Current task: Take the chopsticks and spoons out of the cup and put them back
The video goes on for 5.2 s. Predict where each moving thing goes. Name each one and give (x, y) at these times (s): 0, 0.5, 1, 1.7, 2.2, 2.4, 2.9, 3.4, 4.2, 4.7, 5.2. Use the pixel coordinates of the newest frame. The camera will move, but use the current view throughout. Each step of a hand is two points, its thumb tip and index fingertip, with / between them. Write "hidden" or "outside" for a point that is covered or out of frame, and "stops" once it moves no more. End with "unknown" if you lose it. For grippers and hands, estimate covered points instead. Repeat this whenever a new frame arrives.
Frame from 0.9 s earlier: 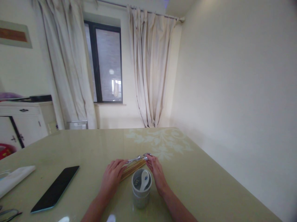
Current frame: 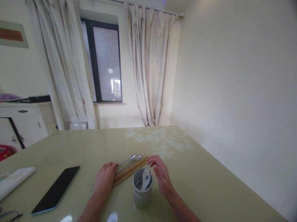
white ceramic spoon: (145, 180) (145, 180) (146, 179) (150, 155) (140, 162) (139, 164) (120, 162) (123, 160) stops
gray utensil cup: (142, 188) (142, 188) (142, 190) (143, 190) (143, 190) (143, 190) (143, 190) (143, 190) (142, 191) (143, 170) (144, 162)
left hand: (115, 167)/(118, 166) (115, 167)/(119, 167) (135, 170)/(142, 169) (127, 162)/(138, 158) (132, 170)/(135, 168) (131, 171)/(136, 168) (112, 165)/(115, 167) (113, 167)/(119, 168) (128, 174)/(131, 170) (128, 169)/(130, 168) (128, 169)/(129, 167)
right hand: (156, 165)/(147, 165) (146, 174)/(145, 174) (140, 188)/(137, 180) (163, 154)/(157, 151) (150, 158)/(147, 159) (149, 159)/(145, 161) (154, 164)/(142, 162) (154, 182)/(141, 165) (139, 207)/(138, 170) (139, 177)/(145, 155) (143, 170)/(150, 151)

